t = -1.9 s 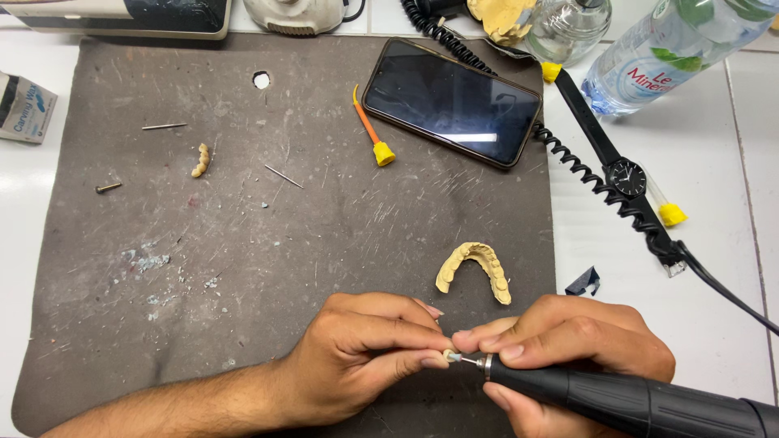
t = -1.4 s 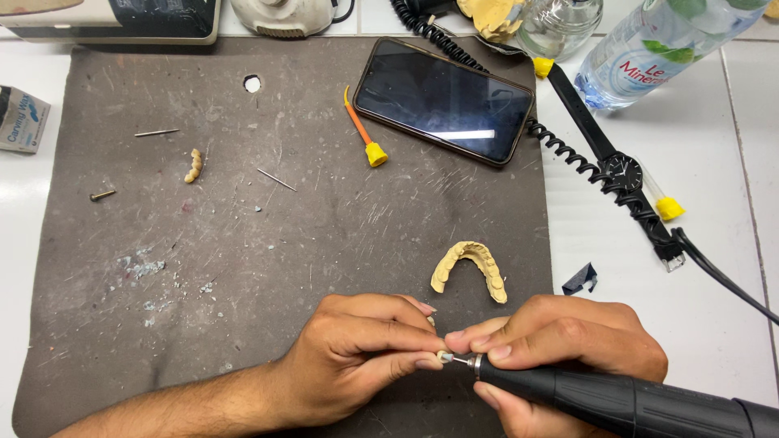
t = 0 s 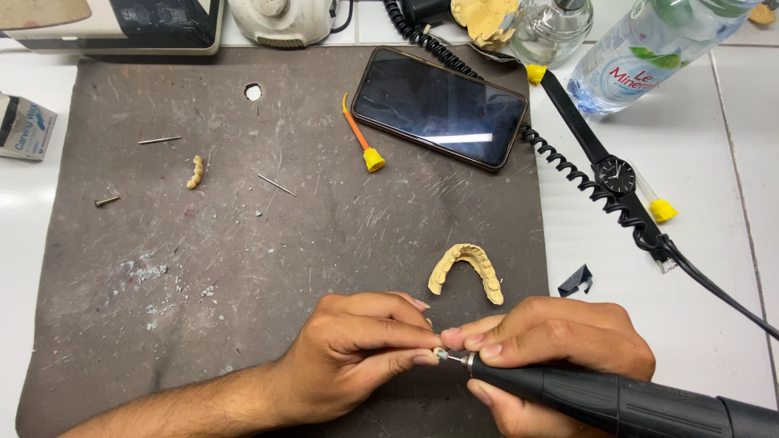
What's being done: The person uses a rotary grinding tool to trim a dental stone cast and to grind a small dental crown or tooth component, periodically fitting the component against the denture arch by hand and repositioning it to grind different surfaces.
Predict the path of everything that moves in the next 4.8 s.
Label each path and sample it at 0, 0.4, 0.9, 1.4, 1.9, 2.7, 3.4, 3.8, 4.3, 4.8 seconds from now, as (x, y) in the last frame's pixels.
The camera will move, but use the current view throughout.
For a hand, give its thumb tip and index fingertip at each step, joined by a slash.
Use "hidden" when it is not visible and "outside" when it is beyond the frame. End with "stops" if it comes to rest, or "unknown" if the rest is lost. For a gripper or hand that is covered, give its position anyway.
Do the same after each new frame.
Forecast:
black rotary grinding handpiece: (615, 403) (612, 397) (606, 393) stops

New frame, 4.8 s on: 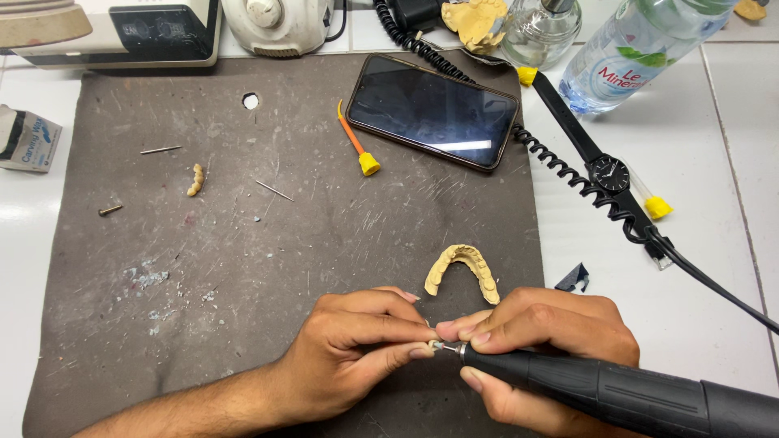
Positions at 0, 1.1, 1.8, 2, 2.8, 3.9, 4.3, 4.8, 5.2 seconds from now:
black rotary grinding handpiece: (599, 388) (643, 346) (633, 374) (630, 385) (622, 394) (572, 391) (568, 382) (621, 391) (613, 384)
small ivory dental crown: (433, 346) (443, 408) (449, 397) (448, 391) (442, 386) (444, 385) (443, 378) (435, 355) (434, 351)
left hand: (422, 356)/(432, 340) (432, 411)/(445, 401) (437, 403)/(449, 398) (435, 396)/(447, 391) (428, 381)/(451, 399) (432, 399)/(447, 381) (433, 392)/(444, 374) (425, 370)/(430, 350) (424, 362)/(429, 344)
right hand: (469, 370)/(484, 342) (525, 333)/(541, 302) (525, 388)/(525, 342) (515, 410)/(519, 367) (513, 411)/(515, 356) (464, 386)/(483, 338) (466, 385)/(483, 331) (487, 379)/(498, 350) (478, 378)/(489, 350)

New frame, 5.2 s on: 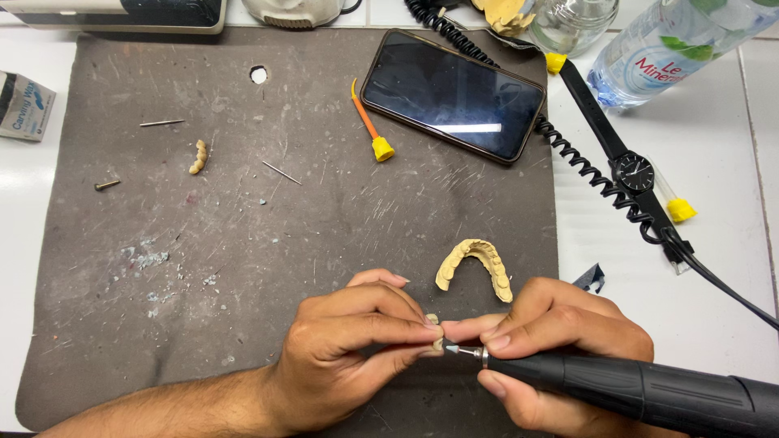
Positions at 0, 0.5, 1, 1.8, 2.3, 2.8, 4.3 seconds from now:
black rotary grinding handpiece: (623, 389) (617, 391) (616, 393) (649, 357) (644, 353) (637, 393) (625, 404)
small ivory dental crown: (438, 346) (439, 347) (439, 347) (450, 406) (455, 409) (453, 377) (448, 362)
left hand: (427, 356)/(434, 338) (428, 357)/(434, 342) (427, 357)/(433, 343) (434, 413)/(449, 396) (439, 412)/(447, 409) (440, 381)/(450, 376) (436, 372)/(441, 367)
right hand: (482, 374)/(496, 348) (478, 376)/(488, 348) (478, 376)/(490, 348) (531, 350)/(532, 318) (543, 348)/(537, 310) (509, 394)/(518, 359) (490, 386)/(505, 360)

